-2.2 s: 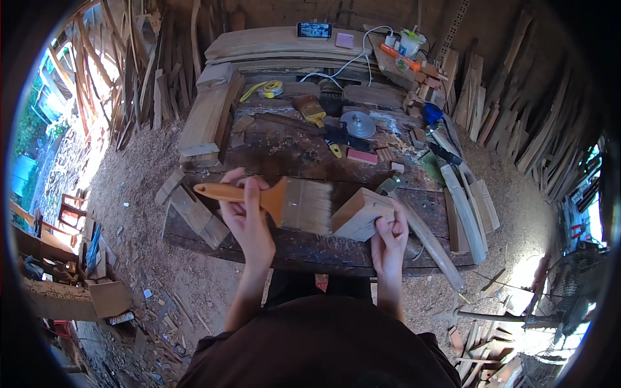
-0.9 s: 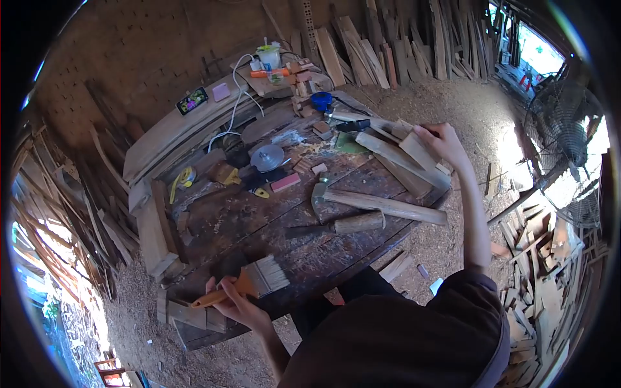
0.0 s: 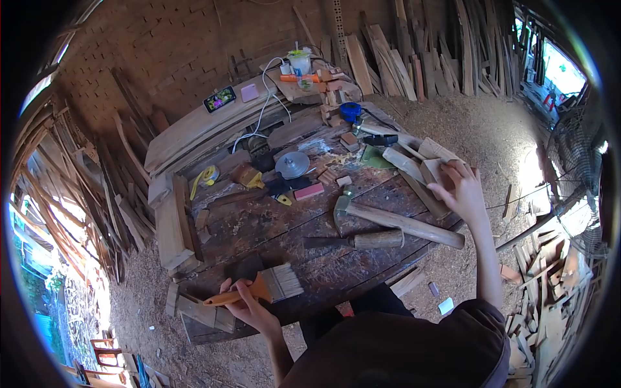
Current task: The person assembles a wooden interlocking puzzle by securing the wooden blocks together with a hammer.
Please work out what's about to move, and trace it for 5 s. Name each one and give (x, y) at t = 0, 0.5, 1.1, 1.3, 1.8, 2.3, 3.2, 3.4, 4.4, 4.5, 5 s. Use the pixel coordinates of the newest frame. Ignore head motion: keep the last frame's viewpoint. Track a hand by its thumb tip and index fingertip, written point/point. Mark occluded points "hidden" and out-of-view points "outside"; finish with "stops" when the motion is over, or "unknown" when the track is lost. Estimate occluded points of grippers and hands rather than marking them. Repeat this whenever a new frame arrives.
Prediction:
wide paintbrush with orange handle: (260, 288) (260, 288) (258, 290) (256, 291) (254, 293) (254, 290) (241, 278) (243, 276) (376, 246) (388, 234) (385, 234)
reddish-brown wooden puzzle assembly: (332, 77) (332, 77) (332, 77) (332, 77) (328, 76) (324, 74) (283, 260) (282, 255) stops
left hand: (237, 283)/(229, 278) (236, 285)/(228, 280) (236, 286)/(227, 282) (234, 287)/(225, 284) (235, 287)/(227, 284) (232, 288)/(226, 285) (237, 286)/(225, 278) (237, 285)/(226, 277) (316, 282)/(284, 265) (288, 264)/(265, 247) (286, 258)/(283, 247)
right hand: (434, 186)/(445, 169) (446, 189)/(447, 171) (360, 103)/(367, 61) (322, 79)/(335, 50) (326, 79)/(340, 72) (327, 75)/(339, 69) (292, 275)/(309, 253) (286, 274)/(306, 249) (388, 256)/(384, 230) (395, 245)/(395, 218) (388, 247)/(386, 223)

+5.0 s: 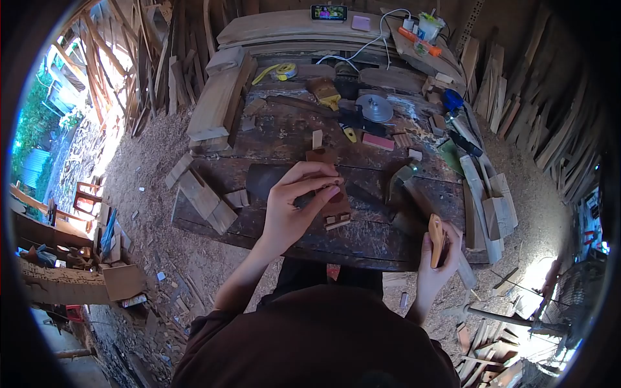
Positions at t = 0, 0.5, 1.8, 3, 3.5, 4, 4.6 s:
wide paintbrush with orange handle: (432, 231) (432, 231) (435, 226) (428, 184) (416, 182) stops
claw hammer with wooden handle: (425, 206) (425, 206) (425, 206) (427, 207) (430, 203) (409, 201) (386, 209)
left hand: (333, 194)/(338, 181) (333, 194)/(337, 183) (328, 186)/(343, 185) (335, 234)/(344, 184) (335, 225)/(342, 187) (333, 226)/(341, 189) (332, 219)/(335, 187)
right hand: (425, 244)/(440, 223) (425, 242)/(440, 224) (428, 232)/(445, 216) (418, 216)/(432, 202) (428, 207)/(437, 195) (413, 221)/(410, 209) (392, 229)/(393, 214)

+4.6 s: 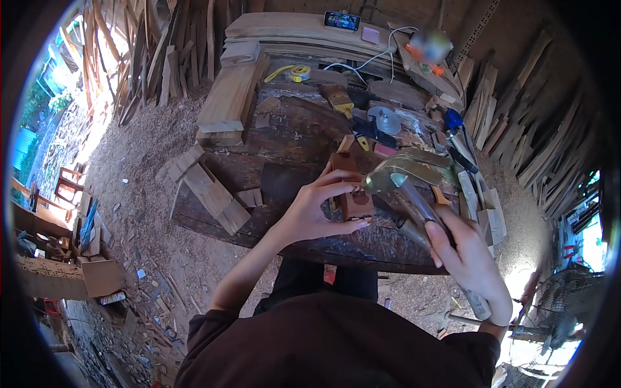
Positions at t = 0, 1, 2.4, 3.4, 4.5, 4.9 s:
reddish-brown wooden puzzle assembly: (352, 188) (352, 187) (352, 186) (355, 189) (387, 226) (376, 228)
claw hammer with wooden handle: (424, 213) (443, 205) (422, 215) (432, 203) (437, 208) (437, 208)
left hand: (359, 222)/(364, 192) (361, 222)/(366, 189) (358, 222)/(360, 189) (360, 221)/(371, 183) (400, 255)/(395, 193) (372, 206)/(385, 199)
right hand: (426, 231)/(423, 219) (442, 228)/(438, 222) (423, 229)/(420, 221) (423, 201)/(430, 190) (372, 262)/(395, 197) (373, 263)/(382, 206)

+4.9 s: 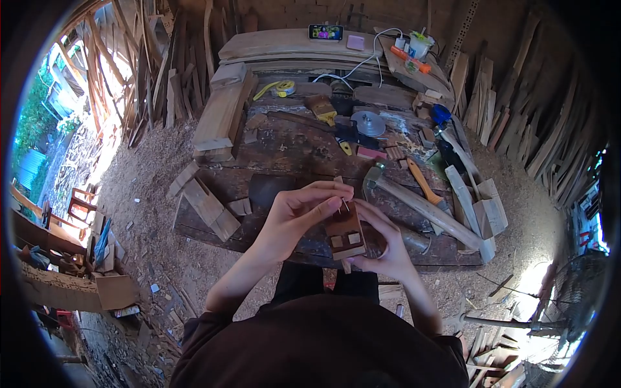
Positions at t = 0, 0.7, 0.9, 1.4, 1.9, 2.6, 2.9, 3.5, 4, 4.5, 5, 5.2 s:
reddish-brown wooden puzzle assembly: (343, 225) (343, 222) (341, 223) (344, 227) (345, 235) (341, 226) (339, 229) (335, 218) (348, 234) (331, 217) stops
left hand: (333, 203)/(348, 196) (323, 190)/(343, 188) (323, 198)/(342, 197) (323, 196)/(346, 199) (322, 212)/(345, 208) (318, 203)/(333, 196) (323, 212)/(333, 199) (339, 246)/(337, 195) (346, 253)/(353, 222) (335, 240)/(332, 205) (318, 244)/(341, 211) (318, 243)/(344, 212)
right hand: (348, 261)/(353, 204) (345, 258)/(348, 204) (344, 259)/(347, 205) (344, 262)/(346, 208) (347, 268)/(344, 214) (343, 261)/(347, 209) (343, 264)/(347, 212) (340, 253)/(347, 196) (400, 209)/(404, 185) (400, 198)/(403, 177) (396, 211)/(400, 189) (395, 211)/(397, 188)

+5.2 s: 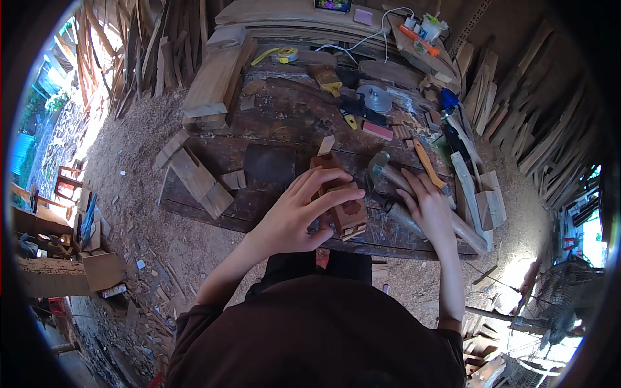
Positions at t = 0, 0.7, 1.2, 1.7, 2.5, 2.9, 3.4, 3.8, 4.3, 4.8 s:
claw hammer with wooden handle: (421, 196) (420, 192) (434, 187) (438, 202) (436, 216) (431, 211) (442, 216) (442, 199) (437, 199) (413, 205)
left hand: (323, 224)/(357, 193) (355, 200)/(352, 192) (353, 203)/(349, 198) (349, 246)/(361, 195) (345, 236)/(357, 200) (344, 234)/(355, 196) (345, 234)/(353, 196) (346, 232)/(352, 195) (345, 229)/(352, 193) (343, 227)/(352, 191)
right hand: (402, 193)/(406, 170) (399, 189)/(402, 167) (431, 192)/(426, 169) (435, 212)/(428, 187) (432, 238)/(426, 218) (432, 232)/(430, 209) (438, 237)/(433, 210) (440, 221)/(438, 197) (438, 221)/(436, 199) (418, 221)/(415, 196)

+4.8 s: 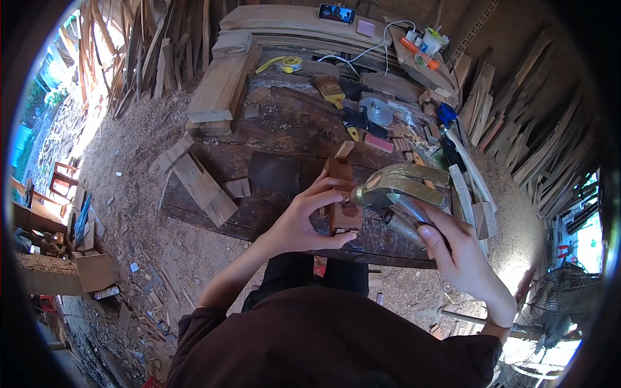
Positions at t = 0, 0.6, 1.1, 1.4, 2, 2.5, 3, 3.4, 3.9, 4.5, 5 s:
reddish-brown wooden puzzle assembly: (343, 197) (343, 197) (342, 197) (341, 196) (341, 195) (339, 189) (342, 189) (341, 186) (340, 187) (340, 183) (335, 187)
claw hammer with wooden handle: (417, 217) (456, 206) (438, 205) (450, 202) (416, 213) (437, 195) (430, 201) (429, 203) (436, 207) (436, 207) (421, 201)
left hand: (348, 237)/(358, 202) (347, 236)/(358, 201) (348, 236)/(358, 200) (348, 235)/(360, 199) (346, 235)/(353, 201) (346, 229)/(352, 185) (345, 229)/(355, 189) (345, 223)/(354, 182) (341, 226)/(335, 178) (340, 225)/(338, 180) (333, 202)/(330, 180)
right hand: (421, 232)/(418, 209) (449, 226)/(446, 197) (434, 222)/(431, 196) (442, 223)/(439, 193) (418, 230)/(412, 206) (433, 200)/(435, 179) (410, 194)/(414, 174) (409, 195)/(411, 174) (358, 209)/(349, 180) (359, 209)/(353, 177) (409, 203)/(415, 182)

